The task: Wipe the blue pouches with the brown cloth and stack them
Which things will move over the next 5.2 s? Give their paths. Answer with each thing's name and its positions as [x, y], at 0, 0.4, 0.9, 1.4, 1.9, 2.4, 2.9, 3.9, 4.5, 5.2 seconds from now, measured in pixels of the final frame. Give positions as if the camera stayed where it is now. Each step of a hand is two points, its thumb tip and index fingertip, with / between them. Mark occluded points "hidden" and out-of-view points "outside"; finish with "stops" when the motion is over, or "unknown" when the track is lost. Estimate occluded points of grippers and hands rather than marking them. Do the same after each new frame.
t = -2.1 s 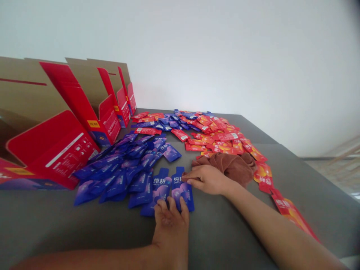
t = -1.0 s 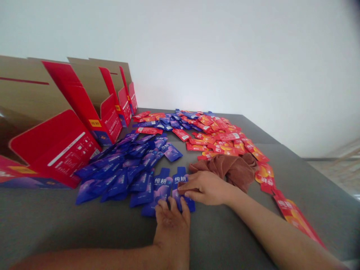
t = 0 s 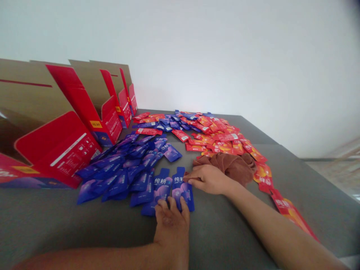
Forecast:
right hand: [190, 183]/[184, 182] [187, 188]/[179, 188] [185, 200]/[177, 201] [188, 191]/[185, 193] [190, 185]/[185, 185] [192, 183]/[182, 183] [191, 182]/[181, 179] [188, 185]/[179, 185] [189, 184]/[179, 184] [190, 179]/[182, 179]

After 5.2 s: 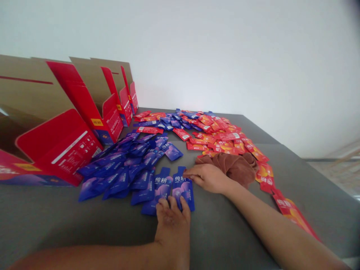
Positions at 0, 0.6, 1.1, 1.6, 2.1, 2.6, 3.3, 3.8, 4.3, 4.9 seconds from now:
left hand: [175, 224]/[181, 199] [173, 229]/[181, 199] [172, 230]/[181, 199] [172, 232]/[180, 199] [173, 227]/[180, 200] [172, 231]/[180, 202] [171, 231]/[179, 200] [174, 229]/[180, 202] [174, 225]/[179, 201] [172, 228]/[178, 200]
right hand: [191, 178]/[183, 178] [188, 181]/[184, 182] [189, 178]/[186, 180] [188, 180]/[184, 181] [185, 190]/[181, 192] [184, 198]/[179, 199] [184, 193]/[179, 194] [183, 200]/[178, 201] [186, 194]/[182, 194] [192, 183]/[187, 185]

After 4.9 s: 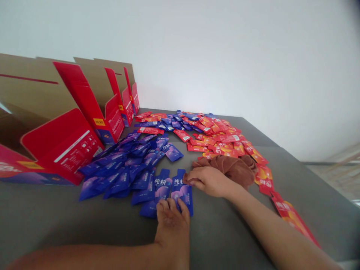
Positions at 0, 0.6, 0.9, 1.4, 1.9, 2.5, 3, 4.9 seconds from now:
brown cloth: [231, 169] [236, 167] [237, 167] [235, 168] [235, 168] [243, 161] [243, 161] [229, 167]
blue pouch: [182, 194] [182, 194] [183, 193] [173, 192] [163, 182] stops
left hand: [171, 229]/[178, 201] [183, 231]/[181, 200] [209, 218]/[206, 199] [195, 226]/[195, 197] [178, 211]/[177, 182] [174, 202]/[181, 186] [175, 197]/[181, 185] unknown
right hand: [192, 184]/[187, 186] [197, 169]/[193, 170] [197, 168]/[194, 170] [196, 172]/[194, 174] [198, 160]/[194, 163] [179, 127]/[182, 124] [180, 134]/[182, 132] [192, 178]/[190, 174]

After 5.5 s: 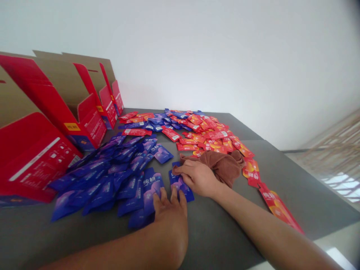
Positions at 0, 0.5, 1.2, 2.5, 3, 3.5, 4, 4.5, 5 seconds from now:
left hand: [176, 222]/[182, 193] [176, 209]/[182, 194] [177, 211]/[182, 195] stops
right hand: [182, 176]/[175, 175] [182, 182]/[174, 182] [183, 190]/[173, 191] [188, 175]/[178, 175] [189, 175]/[179, 177] [186, 180]/[177, 182] [186, 183]/[175, 185] [182, 194]/[173, 195] [182, 193]/[172, 193]

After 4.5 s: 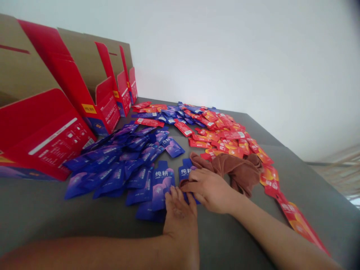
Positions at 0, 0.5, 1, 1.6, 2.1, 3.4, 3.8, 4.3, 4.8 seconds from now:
right hand: [192, 191]/[183, 191] [192, 191]/[181, 189] [195, 188]/[187, 187] [190, 191]/[183, 192] [191, 189]/[184, 192] [192, 177]/[186, 177] [192, 190]/[184, 190] [192, 190]/[184, 191] [194, 184]/[186, 183]

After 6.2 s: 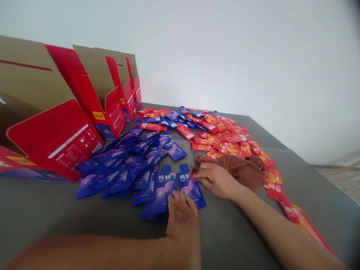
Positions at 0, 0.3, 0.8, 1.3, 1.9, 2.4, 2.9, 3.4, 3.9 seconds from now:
brown cloth: [239, 169] [237, 170] [238, 169] [241, 168] [243, 168] [244, 168] [246, 169] [252, 164] [252, 164]
blue pouch: [190, 189] [190, 189] [190, 189] [190, 189] [190, 189] [185, 187] [164, 176] stops
left hand: [182, 211]/[185, 196] [183, 211]/[185, 197] [183, 212]/[185, 196] [182, 210]/[184, 197] [191, 217]/[188, 194] [212, 224]/[208, 193] [179, 198]/[176, 177] [175, 189]/[178, 177] [175, 190]/[179, 177]
right hand: [199, 181]/[191, 181] [196, 192]/[188, 193] [197, 188]/[190, 188] [201, 171]/[194, 171] [203, 169]/[195, 167] [204, 169]/[195, 167] [205, 163]/[198, 163] [196, 126]/[198, 125] [190, 131]/[191, 127]

